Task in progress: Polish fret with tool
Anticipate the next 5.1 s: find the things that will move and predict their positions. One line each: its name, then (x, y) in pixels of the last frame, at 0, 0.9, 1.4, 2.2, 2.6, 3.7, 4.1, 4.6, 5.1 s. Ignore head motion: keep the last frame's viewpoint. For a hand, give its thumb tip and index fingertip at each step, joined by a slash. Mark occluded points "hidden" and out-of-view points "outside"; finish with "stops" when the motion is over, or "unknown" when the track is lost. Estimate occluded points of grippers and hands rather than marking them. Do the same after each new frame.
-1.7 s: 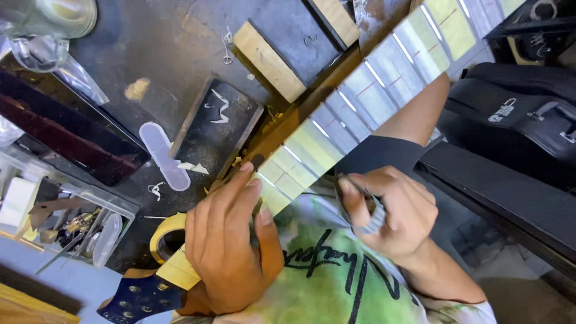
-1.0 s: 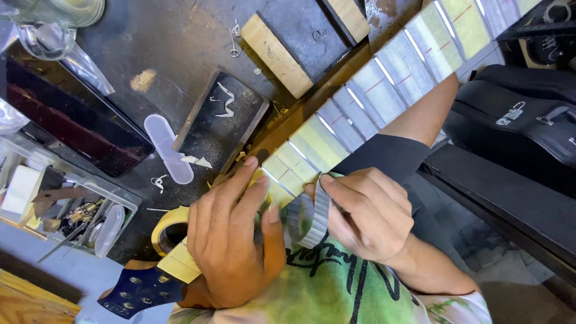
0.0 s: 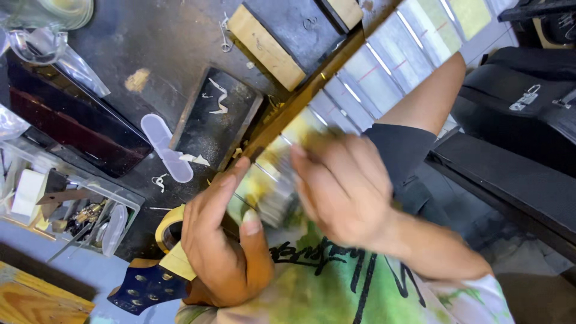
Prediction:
grey sandpaper strip: (281, 193) (281, 182) (282, 191) (315, 204) (320, 204) (318, 214) (376, 244) (356, 219) (354, 232)
left hand: (249, 217)/(232, 181) (274, 239)/(224, 184) (274, 237)/(222, 182) (268, 229)/(226, 184) (265, 227)/(225, 183) (264, 210)/(255, 188) (289, 212)/(270, 201) (280, 214)/(271, 199) (285, 226)/(275, 206)
right hand: (291, 163)/(299, 164) (293, 170)/(300, 168) (290, 165)/(301, 157) (312, 179)/(317, 171) (306, 184)/(315, 174) (318, 195)/(331, 187) (338, 192)/(344, 184) (327, 170)/(337, 172) (325, 176)/(337, 171)

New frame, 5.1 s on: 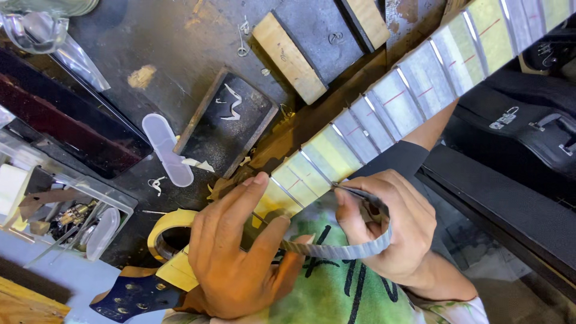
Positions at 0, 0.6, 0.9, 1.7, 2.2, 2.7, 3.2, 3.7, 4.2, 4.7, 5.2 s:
grey sandpaper strip: (364, 249) (367, 252) (339, 235) (307, 224) (348, 243) (347, 246) (319, 226) (286, 206) (286, 212) (310, 216) (318, 222)
left hand: (299, 242)/(285, 218) (299, 259)/(292, 223) (270, 249)/(276, 229) (257, 278)/(233, 269) (251, 293)/(196, 264) (326, 274)/(280, 218) (281, 235)/(264, 218) (281, 244)/(256, 228) (274, 259)/(227, 238) (270, 263)/(249, 241) (290, 259)/(264, 229)
right hand: (338, 190)/(350, 186) (339, 186)/(348, 187) (316, 185)/(325, 172) (308, 174)/(321, 160) (327, 194)/(337, 183) (336, 193)/(347, 192) (316, 188)/(326, 169) (296, 155)/(309, 154) (297, 161)/(312, 164) (334, 171)/(315, 166) (318, 194)/(326, 175)

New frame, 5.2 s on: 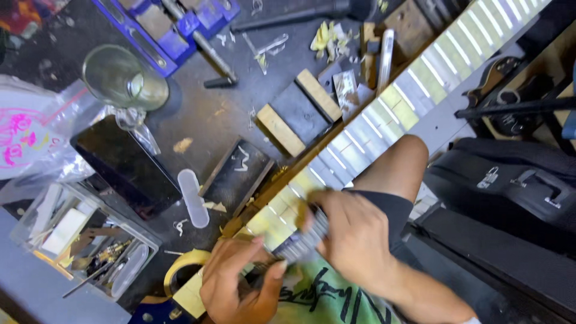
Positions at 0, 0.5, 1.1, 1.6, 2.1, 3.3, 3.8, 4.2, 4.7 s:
grey sandpaper strip: (306, 240) (315, 241) (342, 256) (325, 249) (299, 242) (300, 233) (323, 251) (319, 250) (401, 274)
left hand: (282, 260)/(262, 237) (300, 263)/(276, 230) (314, 270)/(302, 248) (312, 266)/(302, 251) (283, 259)/(269, 244) (315, 275)/(280, 254) (308, 273)/(281, 246) (297, 252)/(281, 208) (301, 234)/(276, 197)
right hand: (304, 216)/(310, 204) (309, 221)/(317, 210) (320, 219)/(327, 215) (308, 231)/(316, 214) (304, 223)/(312, 212) (284, 195)/(301, 195) (305, 216)/(312, 212) (314, 223)/(325, 223) (379, 246)/(381, 246)

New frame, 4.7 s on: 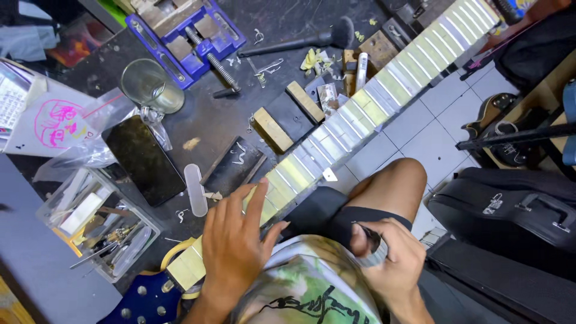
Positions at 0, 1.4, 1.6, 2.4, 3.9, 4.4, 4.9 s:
grey sandpaper strip: (377, 254) (473, 139) (453, 138) (463, 39) outside outside outside
left hand: (287, 219)/(264, 180) (218, 174)/(211, 170) (214, 161)/(208, 159) (357, 73)/(340, 54) outside outside outside
right hand: (356, 227)/(359, 229) (471, 127)/(473, 130) (451, 130)/(453, 130) (453, 26)/(449, 30) outside outside outside

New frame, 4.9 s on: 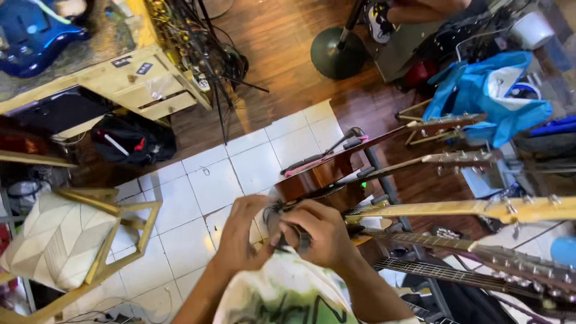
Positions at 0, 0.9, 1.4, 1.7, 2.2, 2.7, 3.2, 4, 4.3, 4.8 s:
grey sandpaper strip: (277, 225) (298, 88) (310, 44) (307, 37) outside outside outside outside outside outside
left hand: (275, 235)/(271, 198) (295, 70)/(306, 41) (293, 7)/outside outside outside outside outside outside outside outside
right hand: (284, 225)/(284, 220) (302, 77)/(300, 78) (308, 46)/(305, 41) (304, 34)/(298, 35) outside outside outside outside outside outside

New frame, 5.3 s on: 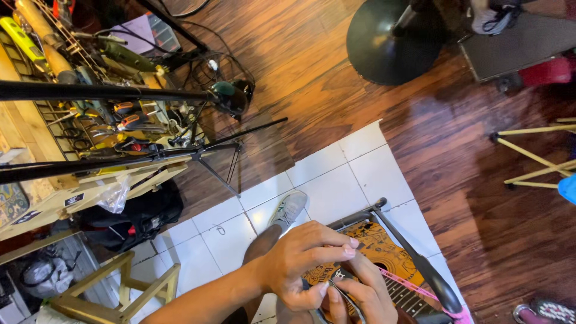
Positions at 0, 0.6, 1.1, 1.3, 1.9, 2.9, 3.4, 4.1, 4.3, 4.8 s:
grey sandpaper strip: (337, 288) outside outside outside hidden hidden hidden hidden hidden hidden
left hand: (327, 281)/(351, 255) outside unknown
right hand: (335, 285)/(333, 277) outside outside outside unknown

